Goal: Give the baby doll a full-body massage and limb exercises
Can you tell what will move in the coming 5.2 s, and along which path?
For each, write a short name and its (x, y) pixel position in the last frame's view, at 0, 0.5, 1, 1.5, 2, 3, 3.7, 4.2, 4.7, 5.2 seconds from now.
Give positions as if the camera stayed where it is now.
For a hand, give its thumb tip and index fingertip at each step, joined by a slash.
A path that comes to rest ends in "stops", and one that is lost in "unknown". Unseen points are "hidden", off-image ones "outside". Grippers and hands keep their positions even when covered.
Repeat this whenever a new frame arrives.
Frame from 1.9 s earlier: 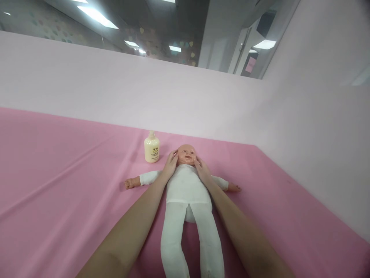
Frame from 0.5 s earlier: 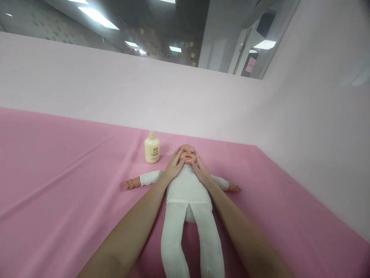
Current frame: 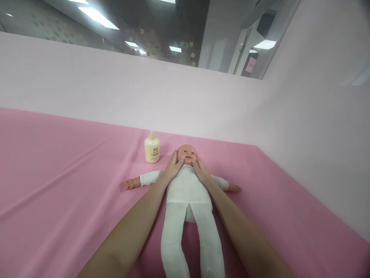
left hand: (184, 157)/(178, 149) (183, 157)/(179, 149) (183, 156)/(184, 149) (184, 158)/(188, 152) (184, 157)/(187, 150) (184, 158)/(180, 148) (185, 159)/(180, 151) (179, 154)/(178, 155) (147, 140)/(156, 142) (141, 138)/(149, 135)
right hand: (194, 160)/(196, 153) (194, 160)/(196, 153) (194, 160)/(195, 151) (194, 162)/(190, 152) (191, 164)/(194, 151) (192, 161)/(195, 152) (194, 161)/(195, 159) stops

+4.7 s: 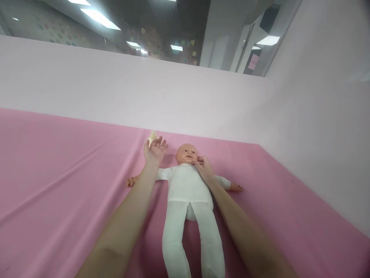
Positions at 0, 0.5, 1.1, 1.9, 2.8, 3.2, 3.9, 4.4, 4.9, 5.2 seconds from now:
left hand: (148, 139)/(157, 141) (142, 137)/(150, 134) (144, 136)/(151, 132) (146, 138)/(151, 132) (147, 137)/(151, 132) (147, 137)/(151, 132) (162, 136)/(163, 143) unknown
right hand: (195, 160)/(197, 160) (195, 160)/(197, 160) (195, 160)/(197, 160) (195, 160)/(197, 160) (195, 160)/(197, 160) (195, 159)/(197, 160) (200, 158)/(197, 154) (187, 163)/(189, 149) (190, 171)/(186, 157) (188, 173)/(184, 161)

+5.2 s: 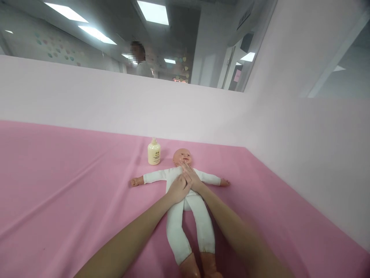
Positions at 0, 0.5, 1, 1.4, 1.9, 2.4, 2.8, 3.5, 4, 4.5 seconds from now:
left hand: (190, 180)/(191, 173) (191, 181)/(186, 171) (193, 190)/(202, 182) (192, 188)/(198, 182) (191, 187)/(197, 180) (190, 185)/(196, 179) (190, 183)/(195, 178) (189, 183)/(193, 177) (189, 182)/(192, 176) (187, 181)/(190, 174)
right hand: (184, 172)/(180, 162) (185, 177)/(187, 167) (184, 191)/(181, 179) (185, 190)/(179, 183) (185, 189)/(180, 183) (186, 189)/(180, 185) (187, 188)/(181, 189) (186, 187)/(182, 189) (191, 188)/(188, 195) (191, 186)/(192, 195)

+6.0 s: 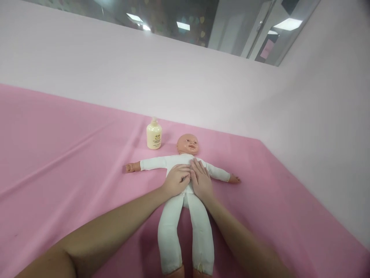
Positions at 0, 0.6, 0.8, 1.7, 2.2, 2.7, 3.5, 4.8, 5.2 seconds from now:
left hand: (190, 174)/(194, 179) (187, 169)/(192, 160) (189, 172)/(196, 167) (192, 183)/(195, 186) (184, 167)/(188, 156) (183, 166)/(184, 155) (188, 176)/(196, 172) (178, 160)/(178, 152) (190, 176)/(186, 185)
right hand: (192, 171)/(190, 160) (185, 185)/(180, 172) (185, 187)/(177, 185) (190, 171)/(185, 162) (190, 182)/(183, 174) (196, 178)/(192, 185) (194, 170)/(191, 161) (199, 171)/(195, 174) (186, 179)/(181, 165)

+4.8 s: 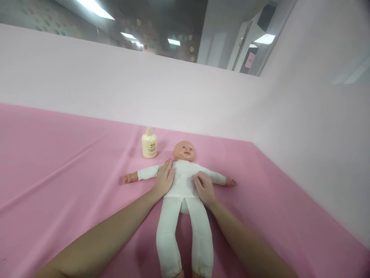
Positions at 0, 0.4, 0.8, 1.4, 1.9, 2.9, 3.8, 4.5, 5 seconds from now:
left hand: (174, 168)/(174, 160) (186, 182)/(183, 192) (181, 173)/(176, 184) (172, 170)/(171, 163) (164, 166)/(161, 163) (179, 175)/(184, 165) stops
right hand: (195, 176)/(191, 179) (182, 186)/(176, 172) (187, 178)/(185, 167) (202, 172)/(203, 167) (210, 172)/(212, 172) (178, 202)/(171, 185) outside (189, 183)/(188, 172) (187, 185)/(187, 173)

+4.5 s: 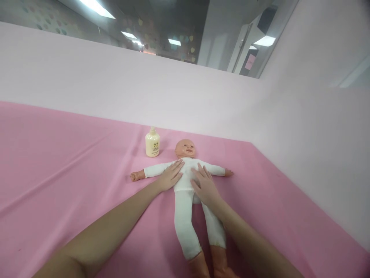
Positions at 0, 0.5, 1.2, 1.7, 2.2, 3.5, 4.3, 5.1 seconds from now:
left hand: (182, 174)/(185, 163) (182, 173)/(186, 164) (178, 171)/(173, 178) (178, 172)/(169, 178) (179, 174)/(170, 160) (172, 171)/(181, 160) (174, 164)/(164, 154) (174, 164)/(176, 153)
right hand: (192, 181)/(191, 170) (190, 183)/(190, 171) (204, 174)/(206, 180) (202, 174)/(206, 178) (205, 173)/(214, 162) (206, 174)/(202, 164) unknown

